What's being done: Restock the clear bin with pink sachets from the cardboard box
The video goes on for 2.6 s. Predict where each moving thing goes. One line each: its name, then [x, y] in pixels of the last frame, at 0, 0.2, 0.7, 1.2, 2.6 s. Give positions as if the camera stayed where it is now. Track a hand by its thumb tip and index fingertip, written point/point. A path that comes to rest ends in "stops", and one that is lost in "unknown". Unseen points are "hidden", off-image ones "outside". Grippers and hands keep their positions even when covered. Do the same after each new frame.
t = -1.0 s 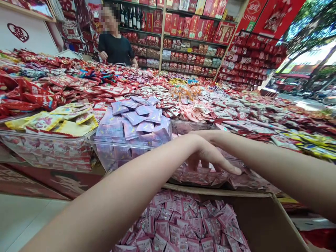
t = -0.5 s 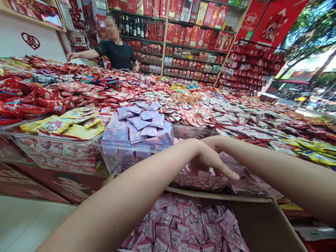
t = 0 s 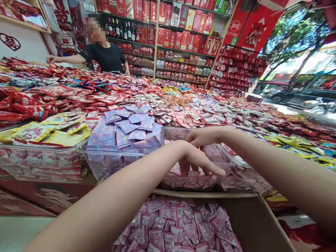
left hand: [230, 177]/[215, 179] [230, 175]/[216, 177] [229, 170]/[213, 176] [226, 168]/[216, 178] [227, 172]/[216, 180]
right hand: [193, 144]/[196, 147] [236, 176]/[235, 185] outside outside/[188, 241] [246, 234]/[236, 228]

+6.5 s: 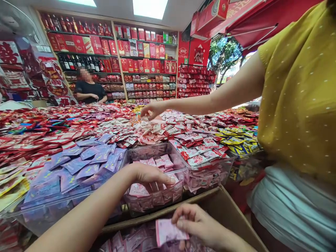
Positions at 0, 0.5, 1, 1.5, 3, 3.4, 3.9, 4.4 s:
pink sachet: [171, 231] [181, 200] [181, 208] [174, 226] hidden [162, 158] hidden hidden
left hand: [174, 184]/[170, 193] [174, 184]/[170, 193] [174, 185]/[170, 193] [173, 186]/[169, 194] [172, 187]/[169, 195] [172, 189]/[166, 197] [172, 188]/[166, 200] [172, 186]/[171, 195]
right hand: [169, 210]/[165, 212] [191, 194]/[188, 199] [187, 200]/[185, 209] [180, 217]/[181, 227] outside/[190, 235] [172, 159]/[167, 160] [162, 170]/[162, 170] [157, 169]/[158, 170]

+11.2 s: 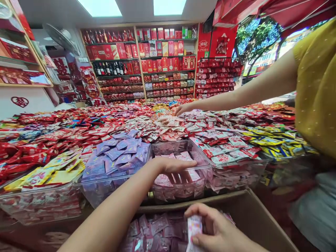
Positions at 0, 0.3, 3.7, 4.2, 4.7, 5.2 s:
pink sachet: [195, 234] [202, 215] hidden hidden hidden hidden
pink sachet: hidden hidden hidden hidden [188, 237] [192, 151]
right hand: [190, 239]/[184, 221] [203, 218]/[200, 192] unknown

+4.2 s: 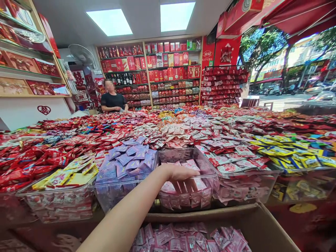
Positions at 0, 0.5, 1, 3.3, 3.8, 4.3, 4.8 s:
pink sachet: hidden [195, 242] [198, 157] hidden hidden hidden hidden
left hand: [199, 175]/[202, 197] [200, 175]/[201, 196] [200, 176]/[200, 195] [200, 174]/[201, 194] [200, 175]/[202, 195] [200, 174]/[201, 193] [204, 171]/[202, 187]

